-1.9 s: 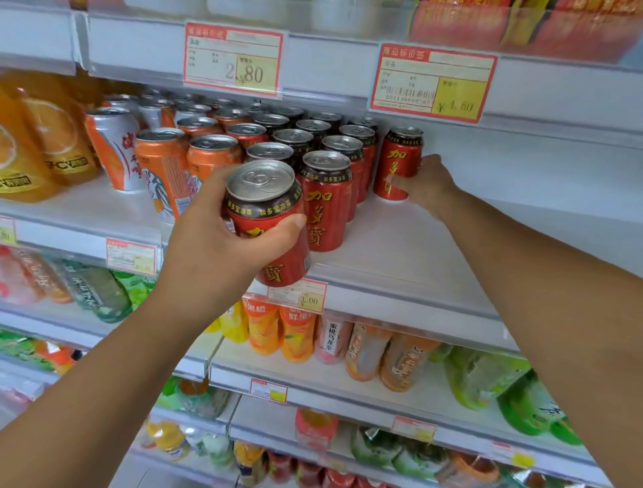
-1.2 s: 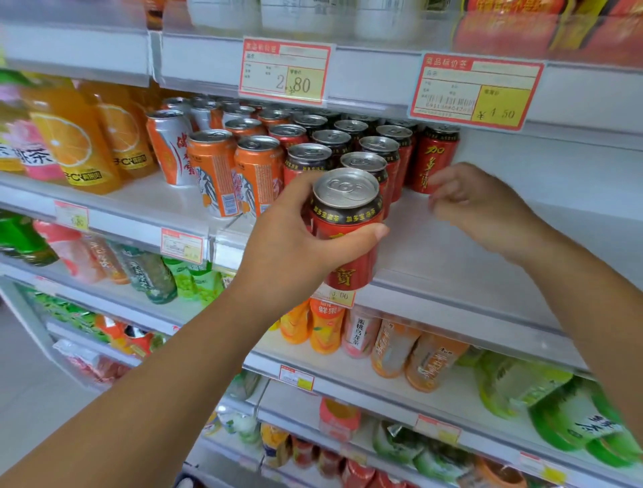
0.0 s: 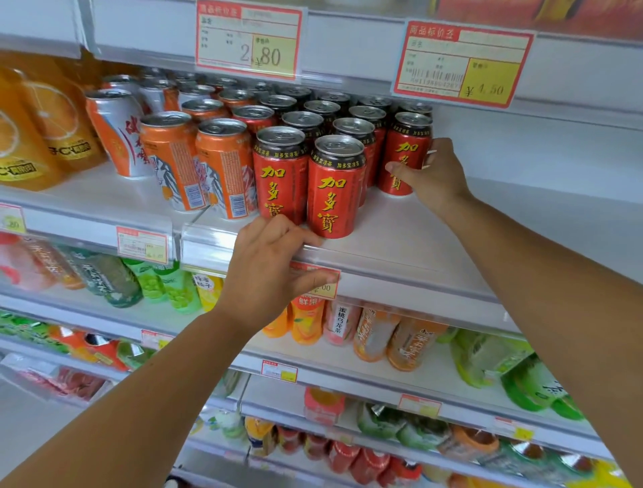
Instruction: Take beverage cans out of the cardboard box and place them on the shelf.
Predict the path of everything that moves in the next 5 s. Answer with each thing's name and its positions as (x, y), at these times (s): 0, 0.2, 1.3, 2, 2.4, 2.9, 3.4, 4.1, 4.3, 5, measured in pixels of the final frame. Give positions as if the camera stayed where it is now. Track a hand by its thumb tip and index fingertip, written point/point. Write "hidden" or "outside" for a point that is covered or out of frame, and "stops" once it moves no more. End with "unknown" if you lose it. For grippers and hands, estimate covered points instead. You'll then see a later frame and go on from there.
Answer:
red JDB can with black rim: hidden hidden outside outside outside (132, 456) (245, 280) (425, 188) (418, 184) (397, 170)
red JDB can with black rim: hidden hidden outside outside outside (82, 476) (145, 284) (273, 231) (277, 227) (292, 223)
left hand: (337, 274)/(316, 242) (333, 272)/(315, 236) outside outside outside (101, 487)/(92, 448) (166, 316)/(160, 245) (302, 230)/(283, 191) (306, 227)/(285, 190) (321, 220)/(301, 189)
right hand: (388, 163)/(422, 149) (397, 166)/(445, 146) outside outside outside (151, 463)/(160, 424) (271, 272)/(294, 242) (413, 154)/(424, 149) (399, 172)/(432, 145) (383, 188)/(424, 155)

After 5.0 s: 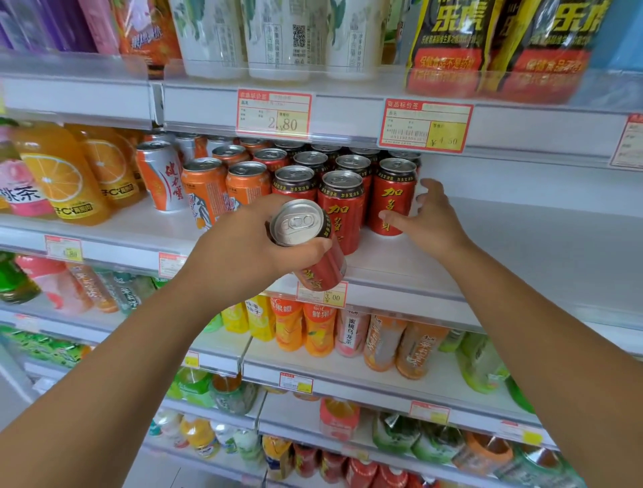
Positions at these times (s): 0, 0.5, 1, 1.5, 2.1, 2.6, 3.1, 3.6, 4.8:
red JDB can with black rim: (392, 196) (397, 170) stops
red JDB can with black rim: (307, 244) (404, 222) (388, 222) (391, 209) stops
red JDB can with black rim: outside outside outside outside outside outside outside outside (391, 264)
red JDB can with black rim: outside outside outside outside outside outside outside outside (274, 284)
left hand: (331, 240)/(313, 217) (389, 216)/(366, 185) (328, 289)/(312, 261) (283, 289)/(278, 268) outside outside outside outside (298, 299)/(287, 241)
right hand: (380, 211)/(415, 182) (379, 243)/(418, 196) (366, 236)/(401, 203) (395, 245)/(416, 219) outside outside outside outside (374, 279)/(410, 244)

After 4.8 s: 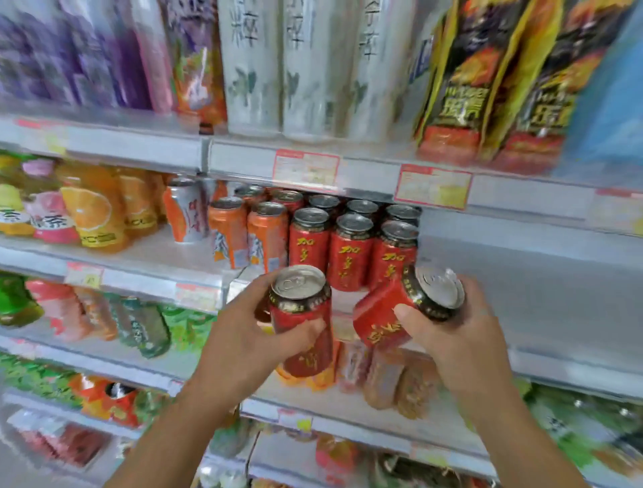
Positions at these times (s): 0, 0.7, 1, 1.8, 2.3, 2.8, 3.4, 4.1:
red JDB can with black rim: (407, 305) (463, 249) (456, 240) (442, 221) (442, 221) hidden hidden hidden
red JDB can with black rim: (301, 319) (386, 290) (381, 290) (389, 289) (456, 276) (436, 239) (437, 230) (437, 230)
left hand: (321, 333)/(310, 279) (400, 288)/(394, 256) (395, 288)/(390, 253) (404, 290)/(395, 251) (449, 291)/(432, 243) (387, 331)/(375, 306) (365, 317)/(359, 288) outside
right hand: (388, 316)/(418, 286) (445, 245)/(466, 226) (444, 254)/(465, 233) (429, 230)/(456, 210) (438, 304)/(465, 249) (421, 254)/(451, 228) (439, 241)/(470, 213) outside

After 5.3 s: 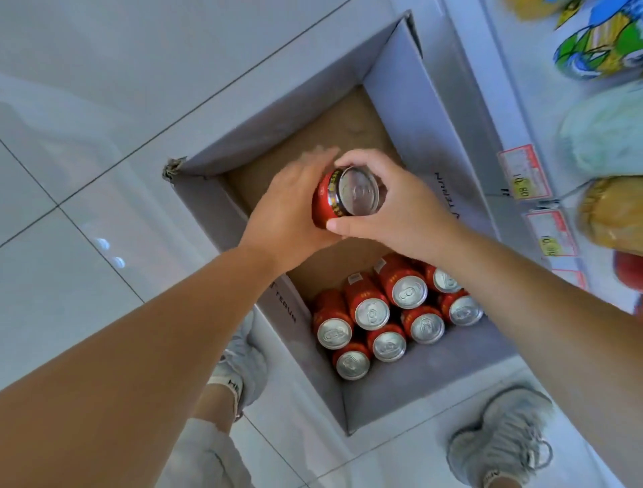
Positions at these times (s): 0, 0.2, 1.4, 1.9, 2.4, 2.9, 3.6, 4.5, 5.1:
red JDB can with black rim: (346, 196) (328, 211) hidden hidden hidden hidden hidden hidden hidden
left hand: (351, 232)/(335, 155) (344, 248)/(321, 189) unknown
right hand: (327, 222)/(334, 165) (411, 205)/(413, 180) unknown

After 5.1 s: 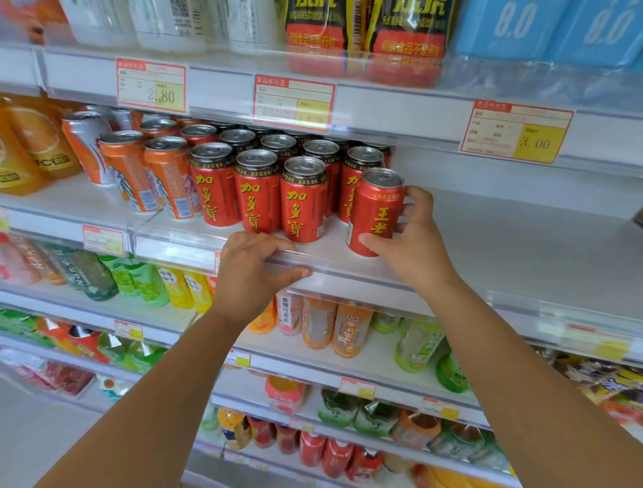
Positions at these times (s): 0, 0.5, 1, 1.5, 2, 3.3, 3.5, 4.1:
all-red Wanglaoji can: (375, 212) (351, 205) stops
all-red Wanglaoji can: outside outside outside outside outside (213, 326) (337, 269) (435, 217)
all-red Wanglaoji can: outside outside outside outside outside (112, 338) (231, 277) (332, 219)
left hand: (309, 268)/(295, 251) (309, 269)/(294, 252) (158, 432)/(157, 415) outside outside (133, 361)/(103, 299) (250, 296)/(227, 238) (360, 211)/(327, 178)
right hand: (359, 237)/(399, 189) (337, 228)/(377, 189) (230, 406)/(220, 391) outside outside (194, 362)/(223, 280) (321, 293)/(360, 233) (423, 216)/(455, 186)

